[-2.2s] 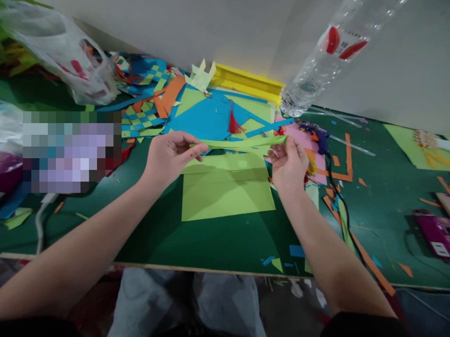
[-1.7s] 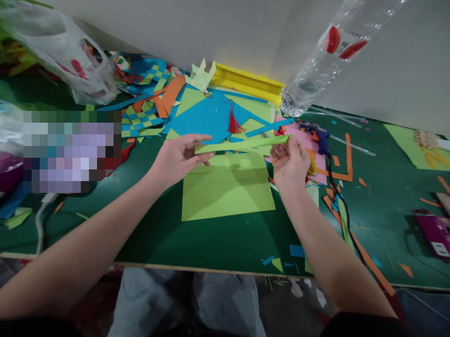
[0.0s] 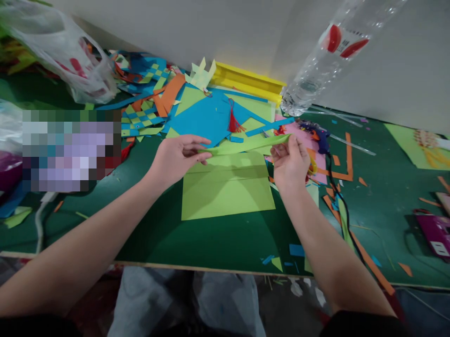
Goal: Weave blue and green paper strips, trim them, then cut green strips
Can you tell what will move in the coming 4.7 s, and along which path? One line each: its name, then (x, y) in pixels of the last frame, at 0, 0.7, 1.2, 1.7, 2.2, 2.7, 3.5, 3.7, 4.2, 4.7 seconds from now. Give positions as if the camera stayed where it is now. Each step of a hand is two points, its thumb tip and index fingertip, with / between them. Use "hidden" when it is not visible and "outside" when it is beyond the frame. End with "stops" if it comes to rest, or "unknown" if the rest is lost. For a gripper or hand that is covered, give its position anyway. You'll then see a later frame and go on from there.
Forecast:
long light green paper strips: (242, 146) (243, 151) (245, 152) (245, 153) (244, 160) (246, 168) (243, 168) (243, 170) (243, 172) (241, 180)
left hand: (213, 156)/(210, 147) (213, 165)/(208, 165) (216, 166)/(209, 168) (215, 167)/(208, 169) (220, 179)/(211, 179) (220, 190)/(212, 188) (218, 186)/(208, 181) (217, 186)/(206, 180) (217, 192)/(206, 185) (214, 204)/(207, 203)
right hand: (293, 133)/(290, 140) (293, 134)/(290, 138) (294, 135)/(290, 140) (293, 135)/(288, 140) (292, 132)/(289, 141) (282, 135)/(282, 143) (279, 136)/(277, 141) (276, 137)/(272, 139) (273, 138)/(271, 141) (268, 139)/(267, 144)

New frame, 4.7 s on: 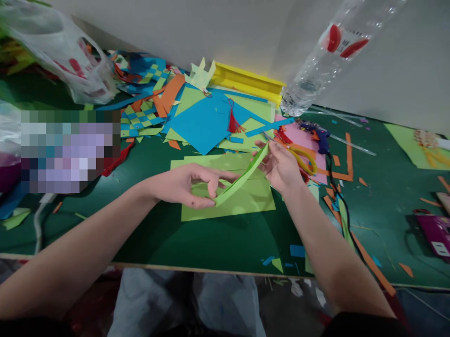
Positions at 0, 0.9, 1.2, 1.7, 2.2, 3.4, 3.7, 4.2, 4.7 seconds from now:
long light green paper strips: (241, 181) (241, 179) (242, 168) (240, 172) (243, 160) (249, 155) (259, 159) (268, 168) (261, 160)
left hand: (214, 205)/(207, 204) (214, 203)/(207, 200) (213, 190)/(208, 186) (212, 192)/(206, 188) (215, 178)/(205, 176) (216, 170)/(210, 169) (220, 174)/(215, 173) (225, 181)/(218, 181) (222, 180)/(215, 178)
right hand: (268, 139)/(267, 145) (269, 139)/(268, 144) (275, 136)/(276, 143) (270, 139)/(272, 145) (286, 133)/(283, 141) (260, 149)/(255, 145) (229, 174)/(229, 167) (224, 180)/(224, 177) (229, 173)/(229, 173)

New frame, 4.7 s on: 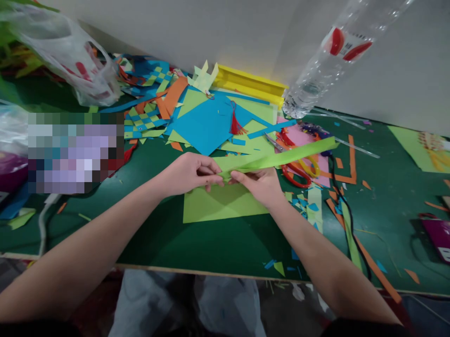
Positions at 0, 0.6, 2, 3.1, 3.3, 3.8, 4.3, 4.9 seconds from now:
long light green paper strips: (264, 163) (260, 159) (252, 159) stops
left hand: (225, 182)/(217, 180) (223, 180)/(216, 179) (226, 180)/(223, 188) (227, 178)/(236, 163) stops
right hand: (231, 176)/(231, 175) (239, 167)/(239, 167) (237, 166)/(241, 172) (242, 160)/(248, 168) (243, 160)/(247, 167) (243, 160)/(246, 167) (243, 159)/(247, 167) (244, 159)/(244, 165)

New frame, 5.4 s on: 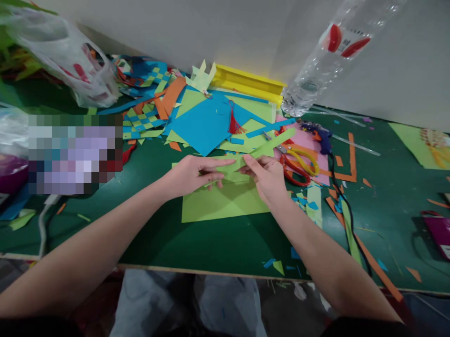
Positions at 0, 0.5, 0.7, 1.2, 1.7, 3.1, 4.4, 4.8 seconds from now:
left hand: (223, 176)/(233, 160) (223, 176)/(233, 161) (222, 176)/(231, 157) (222, 177)/(227, 162) (219, 178)/(221, 174) (224, 178)/(220, 183) (222, 174)/(218, 182) (220, 175)/(218, 181)
right hand: (245, 155)/(246, 163) (249, 153)/(250, 160) (253, 150)/(255, 160) (262, 145)/(265, 158) (273, 141)/(269, 150) (229, 176)/(230, 175) (235, 168)/(235, 171) (234, 168)/(234, 170)

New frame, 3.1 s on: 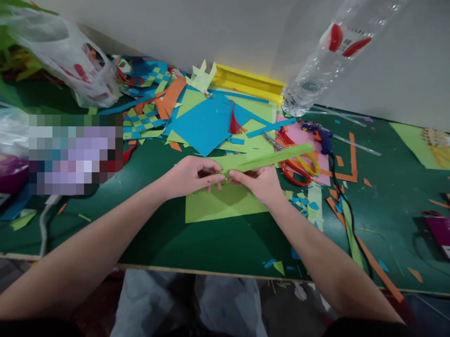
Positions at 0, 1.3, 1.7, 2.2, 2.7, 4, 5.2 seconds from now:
long light green paper strips: (253, 163) (255, 161) (255, 160) (256, 160) (255, 160) (222, 162) (207, 170)
left hand: (225, 179)/(221, 183) (222, 174)/(218, 182) (221, 175)/(218, 181) (223, 176)/(219, 182) (224, 176)/(220, 183) (213, 164)/(216, 154) (226, 186)/(239, 173)
right hand: (230, 176)/(231, 175) (236, 168)/(235, 171) (235, 168)/(235, 170) (236, 167)/(238, 163) (238, 166)/(238, 166) (236, 166)/(238, 165) (288, 165)/(294, 156)

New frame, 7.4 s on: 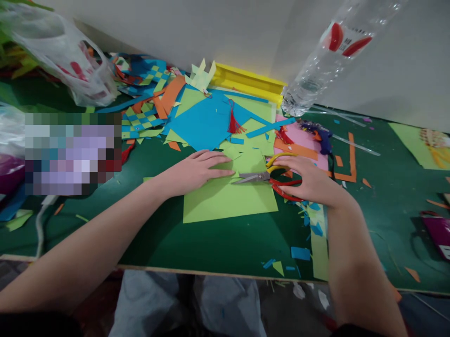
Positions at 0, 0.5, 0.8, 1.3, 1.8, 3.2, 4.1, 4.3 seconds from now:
scissors with red and yellow handles: (267, 176) (268, 175) (268, 177) (261, 179) (264, 177) (254, 179) (259, 179) (259, 178)
left hand: (202, 169)/(232, 173) (202, 170)/(232, 172) (201, 170)/(232, 172) (203, 169)/(232, 173) (209, 169)/(234, 169) (202, 171)/(232, 175) (216, 173)/(232, 173) (215, 176)/(231, 174)
right hand: (278, 187)/(271, 167) (279, 185)/(271, 167) (278, 186)/(271, 169) (272, 189)/(265, 171) (275, 188)/(269, 169) (263, 191)/(259, 172) (268, 188)/(264, 170) (268, 188)/(263, 170)

